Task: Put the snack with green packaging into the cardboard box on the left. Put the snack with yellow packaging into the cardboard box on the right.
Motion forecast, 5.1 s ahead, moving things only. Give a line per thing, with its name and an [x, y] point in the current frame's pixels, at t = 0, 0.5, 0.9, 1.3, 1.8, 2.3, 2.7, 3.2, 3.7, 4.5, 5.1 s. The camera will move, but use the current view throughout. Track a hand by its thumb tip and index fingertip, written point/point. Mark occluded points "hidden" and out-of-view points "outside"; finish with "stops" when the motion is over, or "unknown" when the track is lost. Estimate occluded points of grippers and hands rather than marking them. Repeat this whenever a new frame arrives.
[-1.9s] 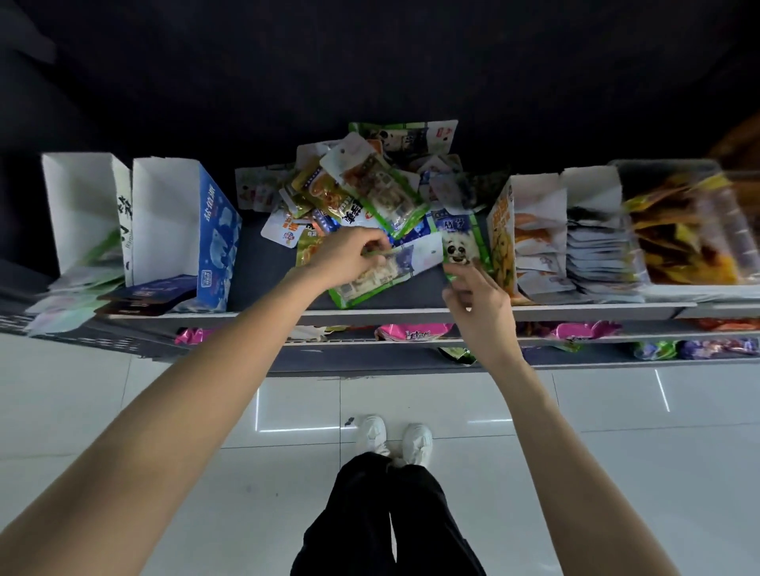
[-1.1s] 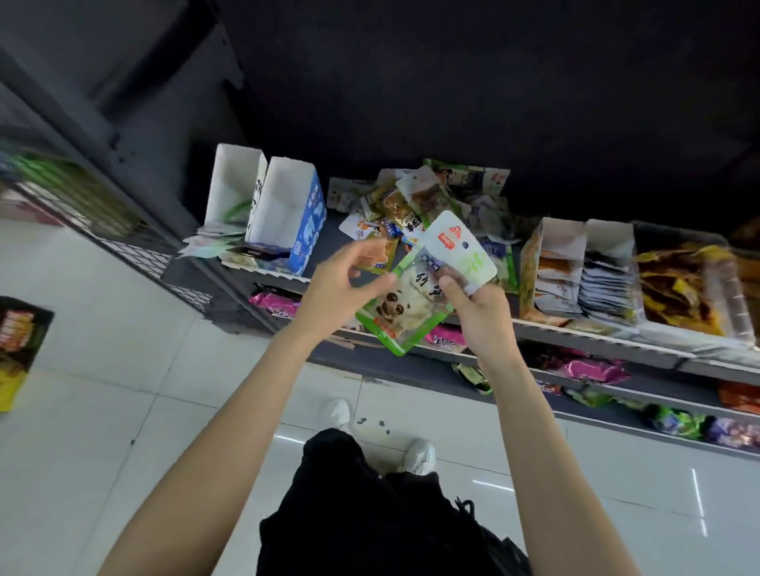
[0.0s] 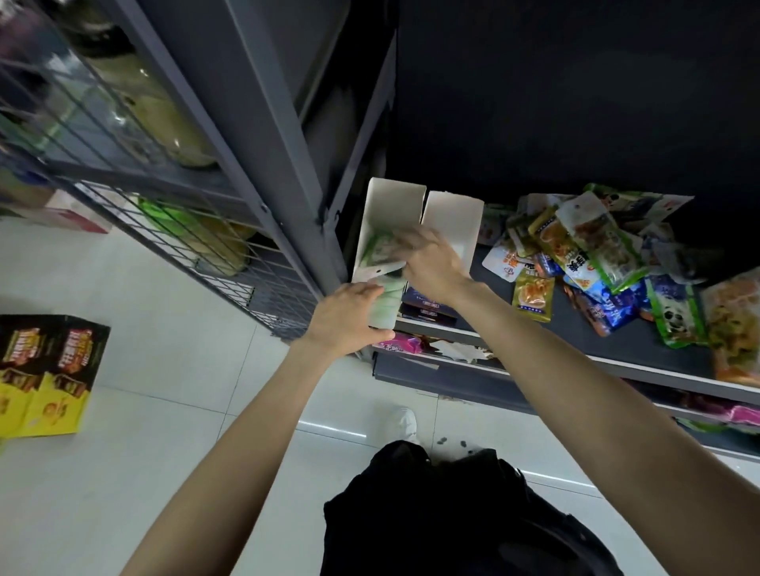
green panda snack packet: [600, 240] [600, 240] [600, 240] [585, 271] [615, 278] [601, 259] [527, 240] [378, 251] [386, 245] [398, 262] [398, 262]
yellow snack packet: [534, 293] [534, 293] [534, 293] [534, 293] [534, 293] [534, 293] [534, 293] [534, 293] [534, 293] [534, 287] [556, 339]
left hand: [395, 328]/[384, 278] [452, 268]/[447, 258] [566, 295]/[566, 268] [559, 292]/[548, 273] [598, 299]/[579, 280] [542, 286]/[560, 281] [461, 285]/[454, 261] [385, 288]/[388, 276] [395, 283]/[386, 278] [535, 302]/[514, 288] [539, 345]/[541, 331]
right hand: [408, 261]/[388, 249] [488, 270]/[472, 254] [626, 300]/[623, 282] [595, 297]/[593, 285] [612, 299]/[622, 302] [582, 266]/[581, 267] [527, 248]/[535, 236] [403, 248]/[396, 245] [400, 277]/[397, 268] [558, 330]/[542, 304] [590, 327]/[622, 307]

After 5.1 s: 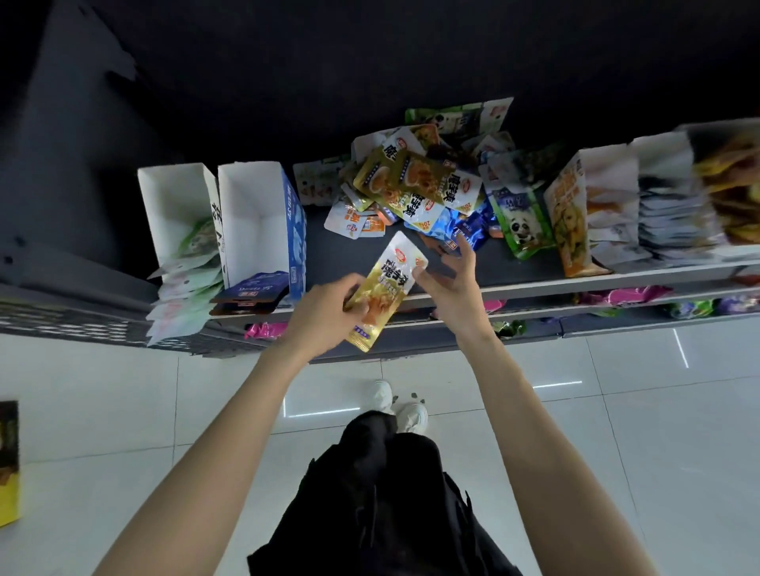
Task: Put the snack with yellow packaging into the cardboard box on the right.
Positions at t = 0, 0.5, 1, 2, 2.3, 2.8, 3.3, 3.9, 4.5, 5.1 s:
yellow snack packet: [386, 291] [484, 301] outside [668, 165] [665, 165] [665, 165] [665, 165] [665, 165] hidden hidden
yellow snack packet: [395, 192] [395, 192] [395, 192] [395, 192] [395, 192] [395, 192] [397, 194] [414, 257] [737, 187] [716, 133]
yellow snack packet: [439, 182] [439, 182] [439, 182] [439, 182] [439, 182] [439, 182] [435, 181] [448, 202] [450, 209] [450, 209]
left hand: [369, 303]/[372, 287] [446, 265]/[458, 243] [656, 202]/[650, 171] [662, 184]/[659, 180] [659, 178]/[653, 164] [474, 264]/[456, 244] [417, 217]/[388, 197] [397, 257]/[399, 242] [717, 173]/[693, 170] [671, 188]/[663, 166]
right hand: [415, 269]/[449, 238] [528, 312]/[531, 306] outside [708, 160]/[673, 156] [749, 159]/[728, 138] [545, 255]/[524, 236] [452, 230]/[446, 196] [454, 248]/[451, 203] [743, 193]/[756, 165] outside

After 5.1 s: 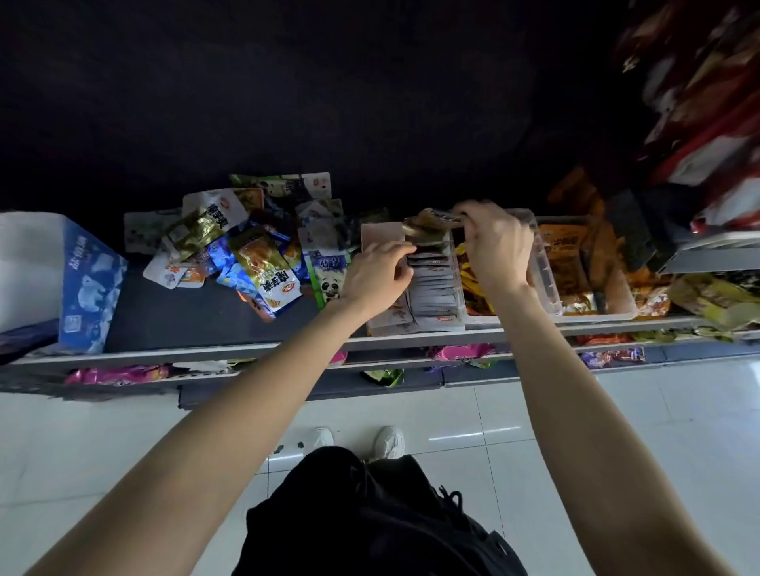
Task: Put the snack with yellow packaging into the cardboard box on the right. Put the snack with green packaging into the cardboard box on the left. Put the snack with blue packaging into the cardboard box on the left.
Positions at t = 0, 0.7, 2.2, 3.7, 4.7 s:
yellow snack packet: [433, 222] [425, 241] [425, 241] hidden hidden
green panda snack packet: [329, 271] [329, 271] [235, 302] outside outside
left hand: [413, 263]/[415, 244] [323, 286]/[317, 281] [216, 376]/[196, 329] outside [224, 282]/[220, 279]
right hand: [473, 218]/[459, 210] [375, 294]/[355, 278] [247, 319]/[261, 301] outside [266, 308]/[262, 284]

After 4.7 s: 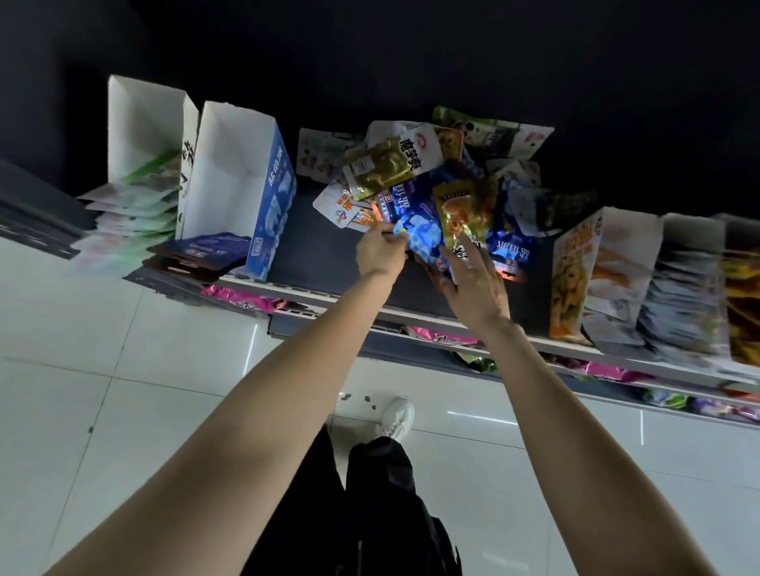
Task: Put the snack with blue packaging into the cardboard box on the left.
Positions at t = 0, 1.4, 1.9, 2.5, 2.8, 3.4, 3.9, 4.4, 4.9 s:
yellow snack packet: [460, 220] [460, 220] [460, 220] [460, 220] [460, 220] [460, 220] [460, 220] [460, 220] [458, 236]
blue snack packet: [417, 234] [212, 243] [210, 242] [210, 242] [210, 242] [210, 242] [210, 242] hidden hidden
blue snack packet: [404, 198] [404, 198] [418, 195] [445, 225] [397, 244] [212, 191] [188, 218] [220, 237] [220, 237]
left hand: [404, 236]/[395, 230] [171, 271]/[177, 229] [288, 261]/[299, 240] [424, 238]/[441, 172] [398, 234]/[398, 217] [171, 192]/[172, 178] [143, 210]/[145, 195] [187, 238]/[204, 216] [413, 266]/[400, 243]
right hand: [444, 277]/[441, 247] [242, 244]/[234, 232] [393, 206]/[416, 222] [481, 208]/[466, 195] [445, 205]/[461, 163] [252, 201]/[256, 203] [224, 228]/[224, 224] [273, 240]/[267, 219] [455, 278]/[447, 239]

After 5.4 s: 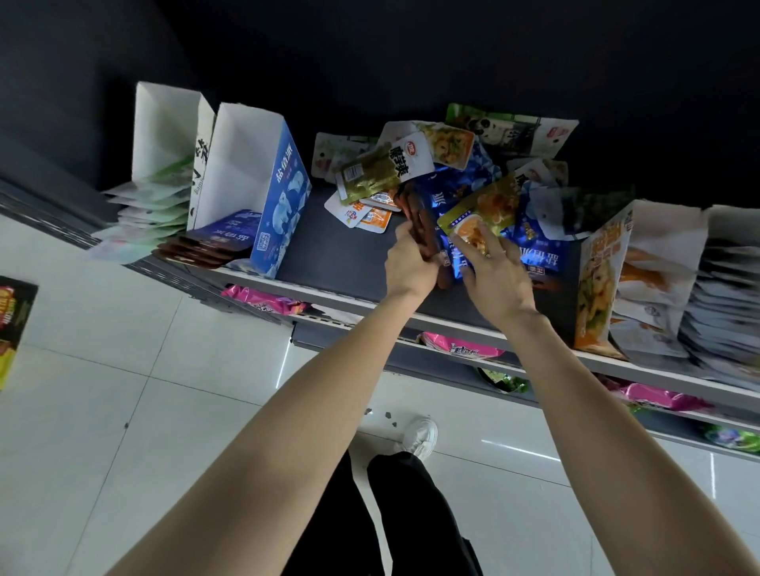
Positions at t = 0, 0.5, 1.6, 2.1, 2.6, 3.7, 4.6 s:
yellow snack packet: [473, 235] [494, 261] stops
blue snack packet: [432, 232] [396, 247] [233, 180] [238, 217] stops
blue snack packet: [454, 259] [397, 272] [358, 230] [358, 230] [385, 245] [268, 238] [242, 163]
left hand: [441, 257]/[413, 227] [360, 234]/[350, 224] [194, 165]/[199, 137] [200, 207]/[221, 205] [352, 257]/[352, 219] [226, 188]/[216, 176] [190, 122]/[191, 113]
right hand: [469, 266]/[457, 230] [414, 269]/[423, 224] [233, 178]/[239, 169] [229, 224]/[236, 210] [392, 279]/[415, 228] [301, 219]/[316, 192] [236, 146]/[251, 136]

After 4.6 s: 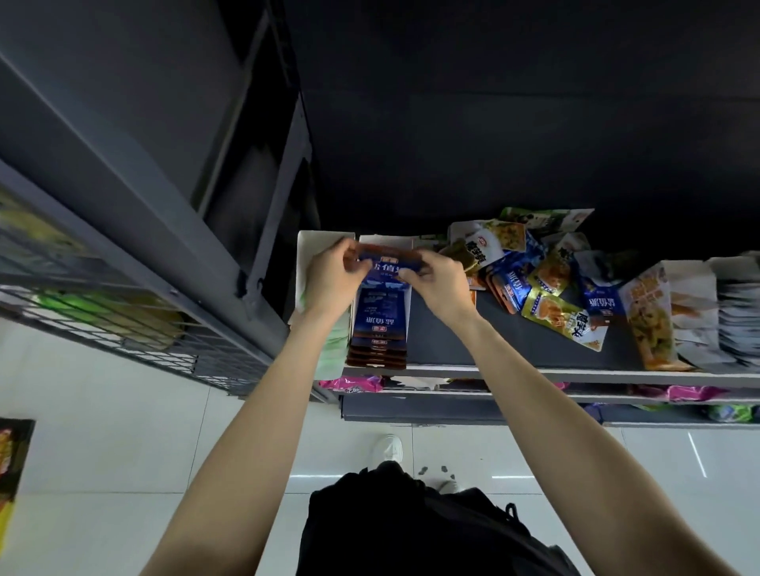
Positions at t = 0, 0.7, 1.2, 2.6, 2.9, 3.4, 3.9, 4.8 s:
blue snack packet: [385, 279] [396, 307] [380, 313] [380, 313] [380, 313] [380, 313] [380, 313] hidden
blue snack packet: [601, 299] [601, 299] [601, 299] [568, 312] [556, 305] [548, 306] [425, 277] [384, 301]
left hand: [369, 261]/[364, 254] [405, 285]/[405, 275] [541, 328]/[535, 309] [561, 341]/[558, 288] [568, 314]/[557, 316] [551, 341]/[551, 312] [409, 259]/[406, 243] [372, 311]/[373, 308]
right hand: [403, 272]/[406, 262] [460, 310]/[453, 299] [600, 336]/[597, 317] [592, 313]/[605, 303] [671, 301]/[634, 300] [553, 327]/[558, 297] [443, 259]/[435, 254] [413, 318]/[405, 302]

